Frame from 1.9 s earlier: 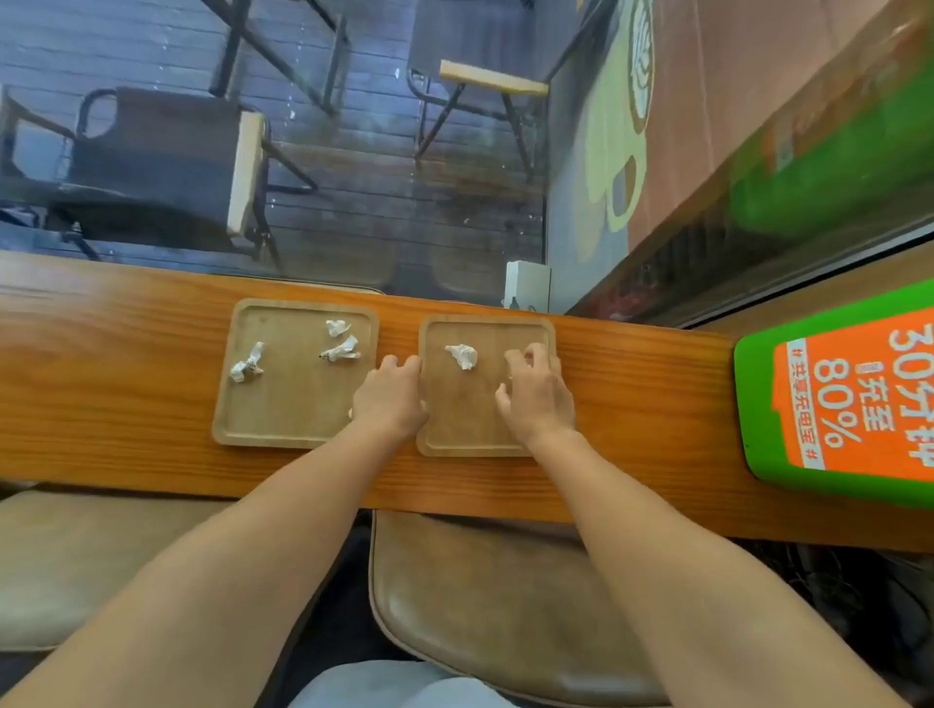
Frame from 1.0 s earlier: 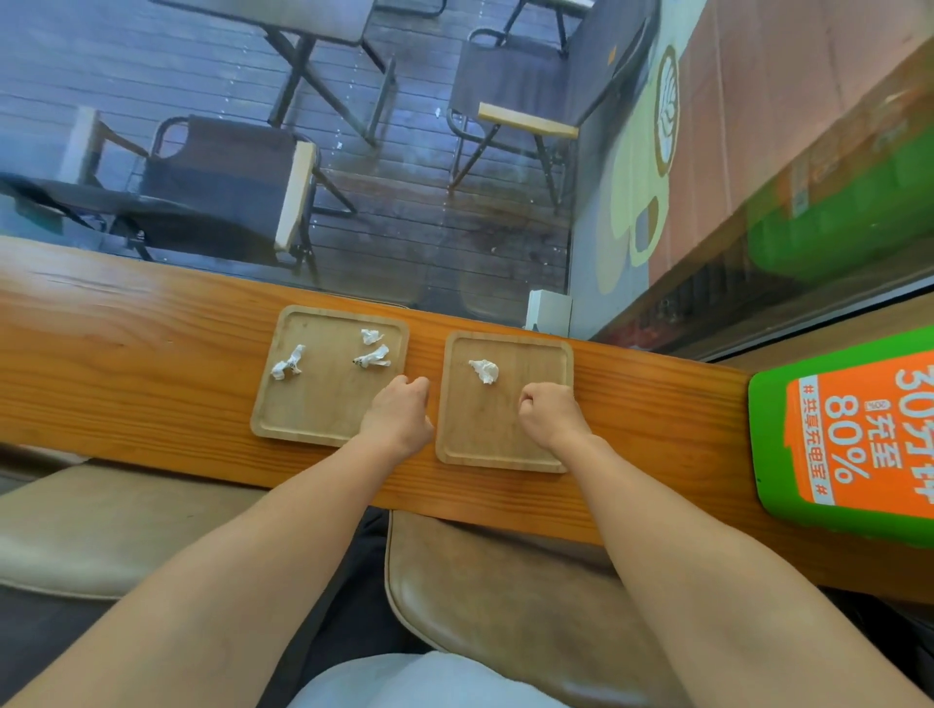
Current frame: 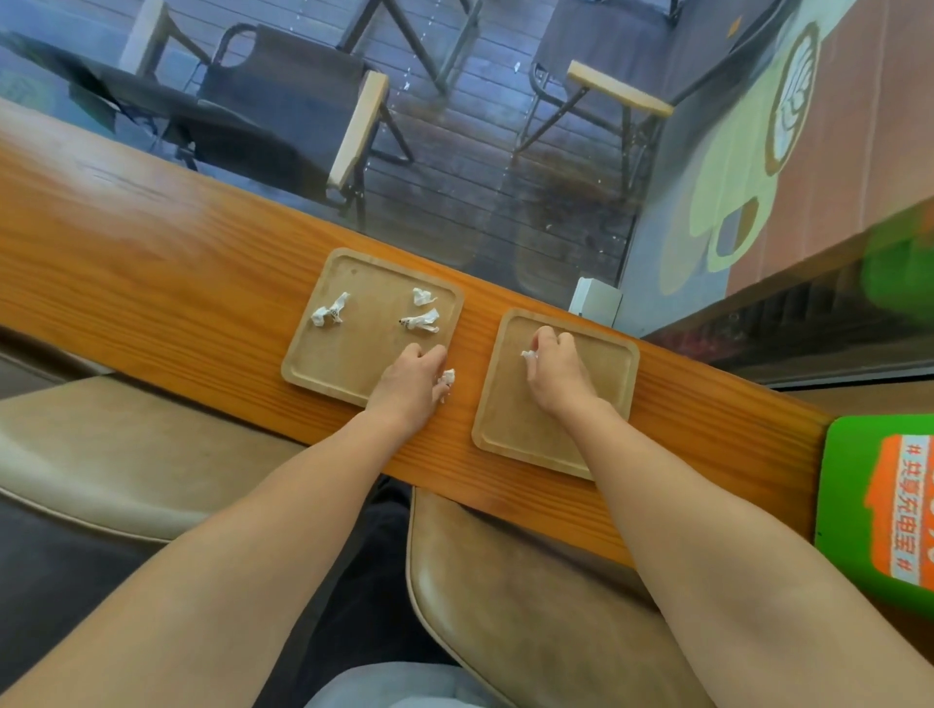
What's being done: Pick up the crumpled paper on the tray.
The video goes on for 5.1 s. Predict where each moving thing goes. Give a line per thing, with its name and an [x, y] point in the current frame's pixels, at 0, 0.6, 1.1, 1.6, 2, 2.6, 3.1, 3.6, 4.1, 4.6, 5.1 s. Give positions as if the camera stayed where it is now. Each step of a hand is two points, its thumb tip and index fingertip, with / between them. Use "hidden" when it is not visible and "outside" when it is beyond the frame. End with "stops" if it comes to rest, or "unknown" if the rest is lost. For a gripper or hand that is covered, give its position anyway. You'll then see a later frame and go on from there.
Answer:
crumpled white paper ball: [528, 355] [531, 385] hidden hidden hidden hidden hidden hidden hidden hidden hidden
long crumpled white paper: [330, 311] [330, 311] [330, 311] [330, 311] [330, 311] [332, 305] [334, 305] [338, 292] [350, 304] [345, 341] hidden
small crumpled white paper: [423, 296] [423, 296] [423, 296] [423, 296] [423, 296] [423, 296] [423, 296] [422, 297] [424, 314] [425, 331] hidden
left hand: [446, 382]/[437, 372] [457, 378]/[451, 376] [439, 384]/[449, 388] [369, 324]/[338, 344] [345, 316]/[318, 307] [316, 321]/[306, 320] [316, 312]/[313, 325] [353, 294]/[331, 291] [357, 306]/[347, 297] [342, 310]/[330, 332] [457, 403]/[450, 415]
right hand: [528, 349]/[533, 345] [532, 382]/[536, 383] [522, 384]/[524, 398] [445, 331]/[451, 344] [410, 315]/[415, 306] [416, 330]/[416, 337] [411, 325]/[408, 345] [428, 302]/[428, 295] [409, 303]/[411, 305] [419, 323]/[417, 334] [487, 455]/[485, 498]

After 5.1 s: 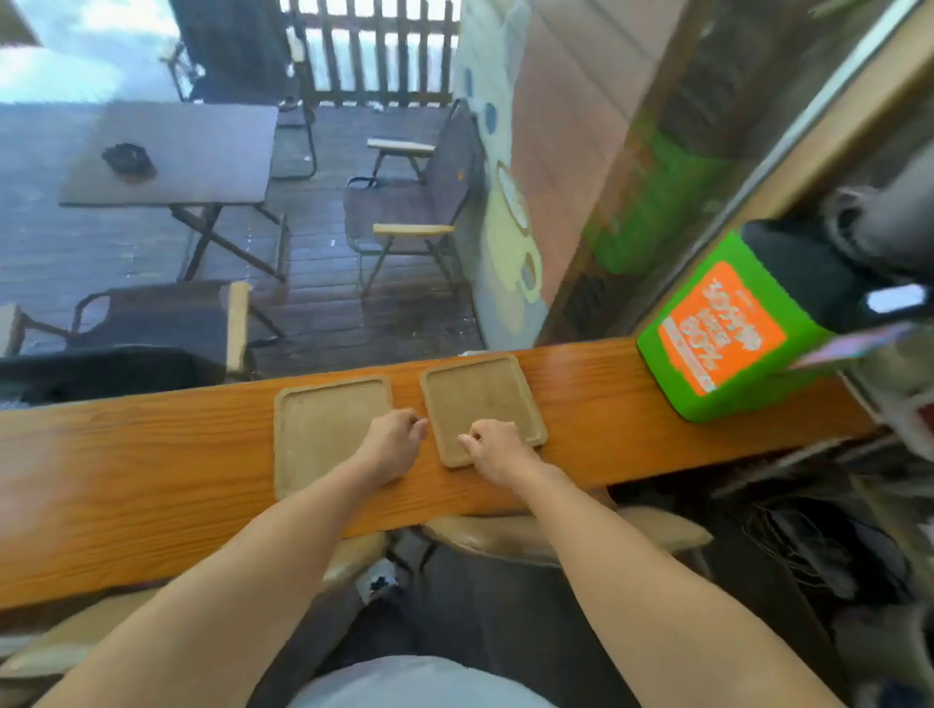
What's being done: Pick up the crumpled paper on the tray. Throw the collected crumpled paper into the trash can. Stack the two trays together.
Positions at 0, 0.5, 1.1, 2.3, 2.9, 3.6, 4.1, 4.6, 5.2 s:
left hand: [425, 420]/[425, 435] [869, 665]/[842, 653] [863, 629]/[850, 616] [651, 564]/[646, 563] [656, 568]/[659, 557] [743, 590]/[733, 575] [520, 582]/[506, 579] [463, 516]/[452, 518] [465, 406]/[459, 410]
right hand: [461, 436]/[473, 456] outside outside [669, 564]/[663, 571] [693, 575]/[688, 580] [817, 592]/[811, 591] [589, 534]/[586, 523] [550, 484]/[552, 481] [523, 384]/[526, 386]

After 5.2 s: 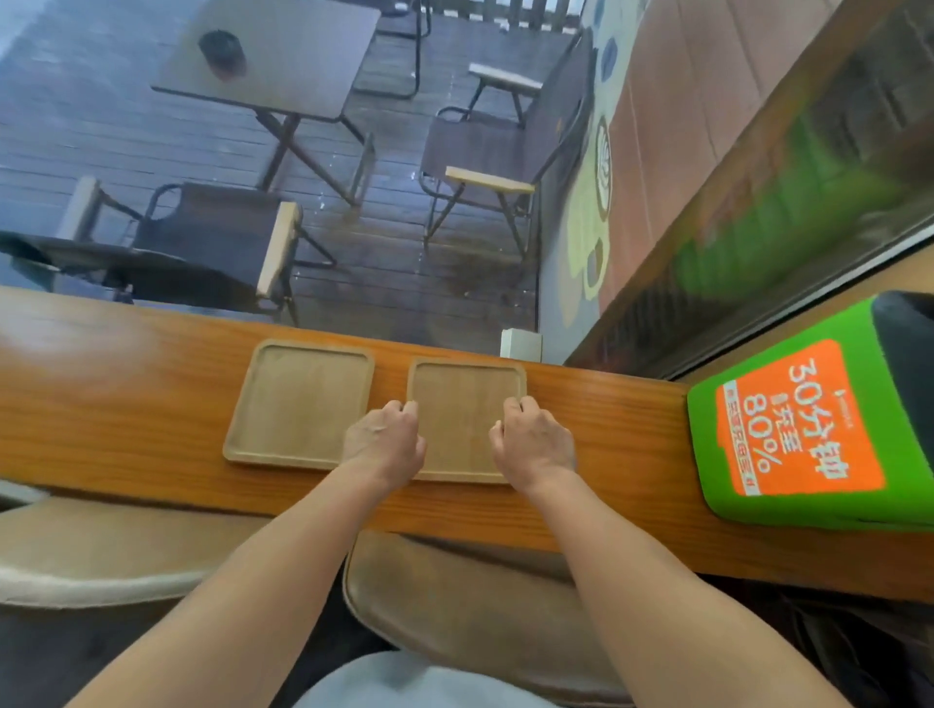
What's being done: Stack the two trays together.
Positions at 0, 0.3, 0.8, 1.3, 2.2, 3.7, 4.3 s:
square wooden tray: [466, 419] [466, 419] [466, 419] [465, 426] [340, 400] [306, 400] [307, 401]
left hand: [423, 424]/[415, 425] [422, 413]/[415, 417] [423, 432]/[402, 424] [426, 417]/[399, 434] [293, 389]/[291, 416] [252, 397]/[233, 426] [260, 388]/[246, 409]
right hand: [499, 416]/[506, 418] [500, 408]/[507, 411] [501, 424]/[534, 417] [514, 429]/[526, 450] [383, 388]/[387, 414] [348, 406]/[370, 426] [347, 399]/[367, 418]

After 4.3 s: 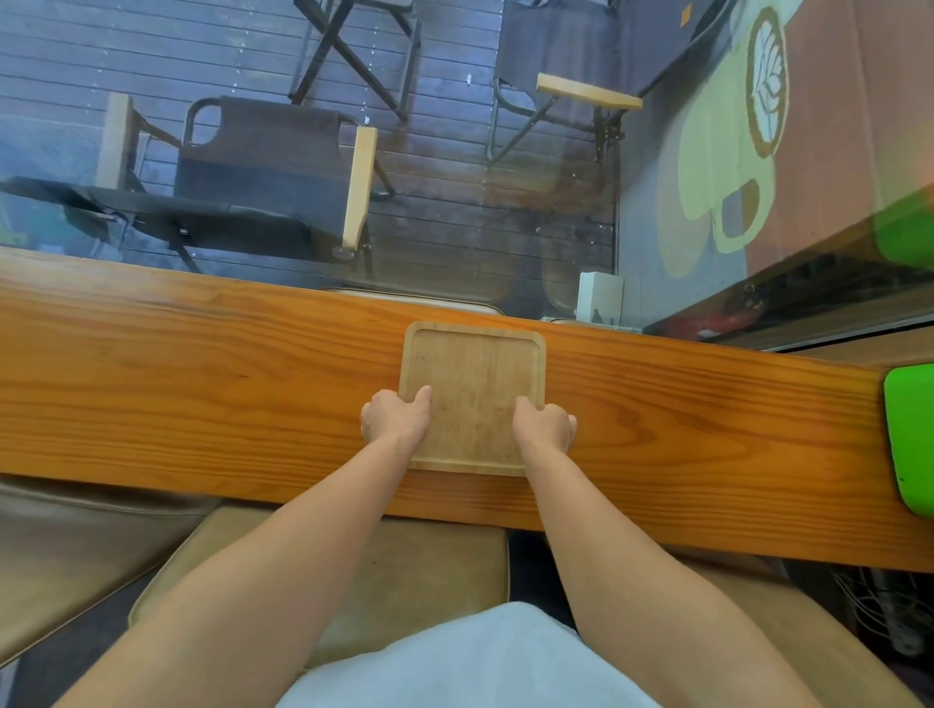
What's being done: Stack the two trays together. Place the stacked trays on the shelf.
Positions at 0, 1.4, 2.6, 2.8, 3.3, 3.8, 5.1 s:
square wooden tray: [473, 397] [602, 442] outside outside outside outside outside
square wooden tray: [473, 404] [597, 452] hidden hidden hidden hidden hidden
left hand: [423, 385]/[400, 404] [545, 390]/[528, 398] outside outside outside outside outside
right hand: [527, 400]/[539, 414] [690, 464]/[678, 464] outside outside outside outside outside

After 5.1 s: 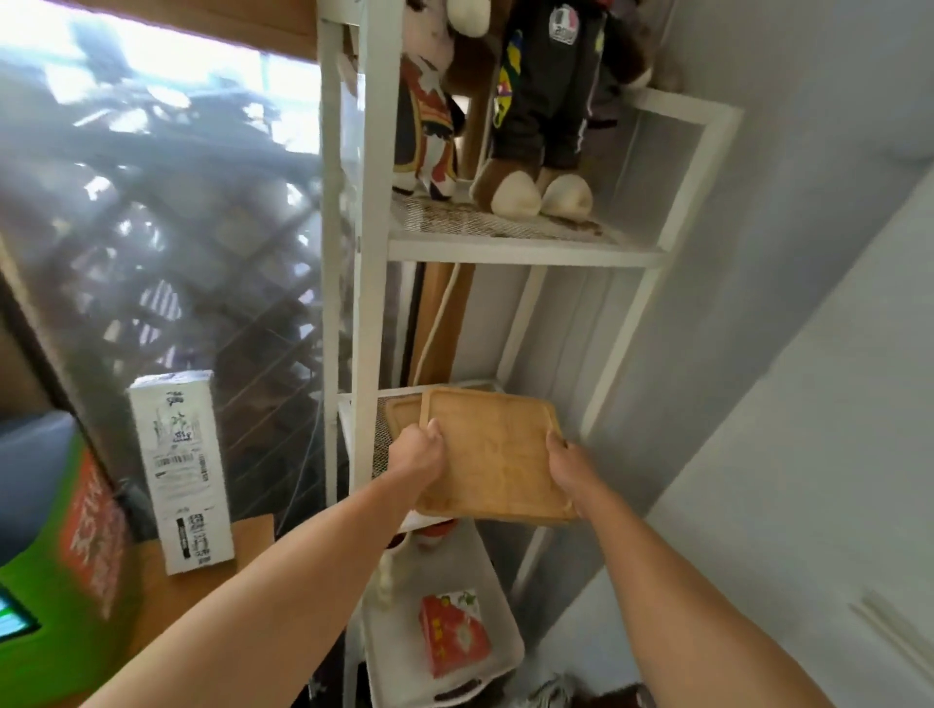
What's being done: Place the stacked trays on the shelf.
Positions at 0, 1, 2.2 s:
square wooden tray: [495, 454] [470, 434] [464, 434]
left hand: [433, 418]/[428, 438] [406, 421]/[403, 441] [404, 417]/[404, 437]
right hand: [549, 426]/[551, 444] [507, 406]/[511, 423] [496, 407]/[503, 414]

